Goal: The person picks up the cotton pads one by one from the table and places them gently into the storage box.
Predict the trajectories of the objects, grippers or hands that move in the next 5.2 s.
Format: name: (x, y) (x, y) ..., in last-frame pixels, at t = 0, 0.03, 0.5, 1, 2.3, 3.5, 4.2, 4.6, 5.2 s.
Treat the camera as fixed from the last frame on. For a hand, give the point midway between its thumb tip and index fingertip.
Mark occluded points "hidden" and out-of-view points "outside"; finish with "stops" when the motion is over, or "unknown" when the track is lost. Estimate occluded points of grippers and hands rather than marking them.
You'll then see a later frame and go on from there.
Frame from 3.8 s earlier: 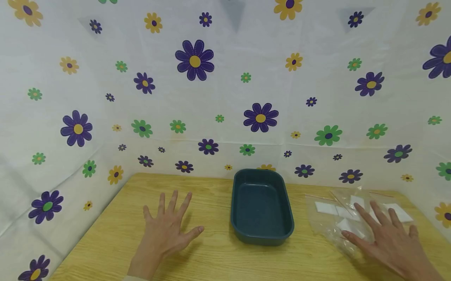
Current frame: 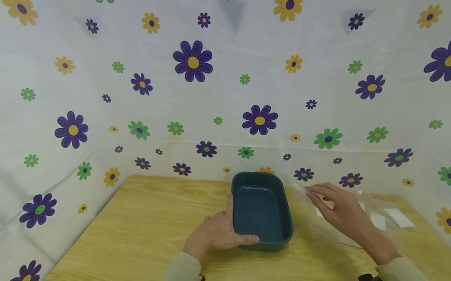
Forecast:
cotton pad in clear zip bag: (304, 194) (302, 193) (281, 189) (268, 195) (259, 223) stops
cotton pad in clear zip bag: (361, 205) (361, 205) (361, 205) (361, 205) (361, 205) (361, 205) (361, 205) (361, 205) (350, 211)
right hand: (307, 193) (305, 192) (289, 188) (274, 194) (291, 200) (338, 202) (352, 196) (349, 203) (348, 209)

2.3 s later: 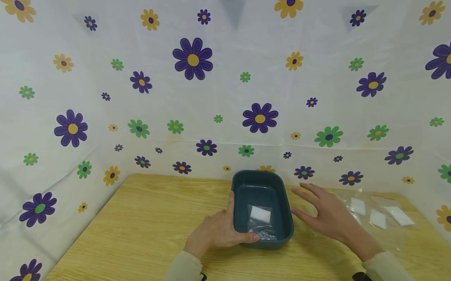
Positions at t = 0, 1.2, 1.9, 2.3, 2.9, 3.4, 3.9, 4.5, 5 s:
cotton pad in clear zip bag: (357, 206) (357, 206) (357, 206) (357, 206) (351, 209) (345, 206) (336, 205) (322, 203) (304, 198)
right hand: (292, 198) (339, 200) (352, 194) (350, 201) (348, 208) (347, 205) (340, 204) (325, 202) (308, 198)

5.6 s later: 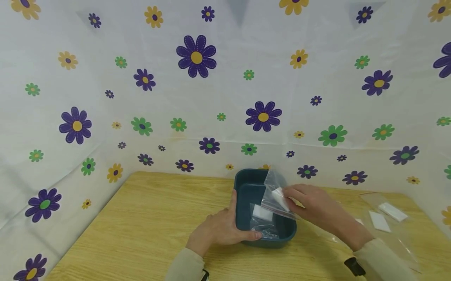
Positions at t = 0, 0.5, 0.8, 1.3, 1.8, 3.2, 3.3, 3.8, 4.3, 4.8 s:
cotton pad in clear zip bag: (279, 197) (268, 199) (266, 203) (265, 215) stops
cotton pad in clear zip bag: (329, 211) (329, 211) (329, 211) (329, 211) (329, 211) (329, 211) (326, 210) (319, 210) (312, 203) (294, 192)
right hand: (285, 199) (275, 202) (272, 203) (278, 195) (302, 198) (323, 216) (323, 216) (321, 208) (315, 200) (300, 191)

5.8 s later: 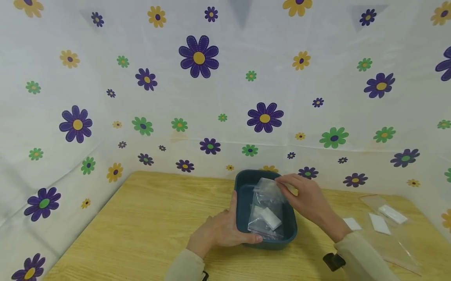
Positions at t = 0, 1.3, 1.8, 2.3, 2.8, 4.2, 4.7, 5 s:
cotton pad in clear zip bag: (269, 193) (265, 211) stops
cotton pad in clear zip bag: (352, 225) (352, 225) (352, 225) (352, 225) (352, 225) (344, 229) (340, 222) (334, 218)
right hand: (276, 184) (289, 205) (315, 212) (334, 220) (344, 226) (341, 229) (337, 221) (330, 216)

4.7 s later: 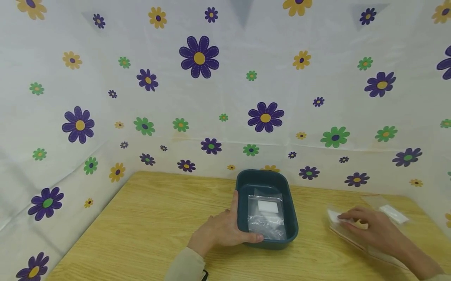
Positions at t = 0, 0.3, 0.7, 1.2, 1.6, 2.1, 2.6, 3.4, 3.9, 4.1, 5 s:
cotton pad in clear zip bag: (340, 221) (334, 217) (320, 206) (301, 199) (285, 198) (274, 200) (270, 204) (266, 211) stops
right hand: (338, 220) (331, 216) (320, 206) (302, 198) (286, 199) (274, 199) (269, 203) (265, 205) (271, 197) (278, 197) (333, 208)

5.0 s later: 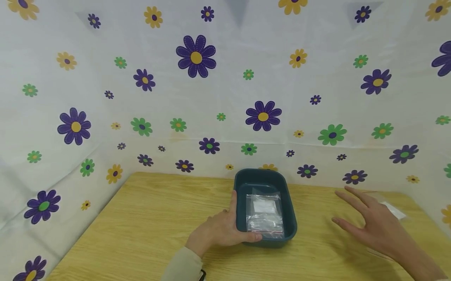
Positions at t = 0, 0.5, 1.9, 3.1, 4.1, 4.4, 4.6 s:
cotton pad in clear zip bag: (378, 222) (378, 222) (378, 229) (363, 225) (317, 198) (299, 194) (287, 191)
right hand: (331, 205) (357, 213) (381, 234) (363, 219) (321, 193) (304, 190) (294, 189)

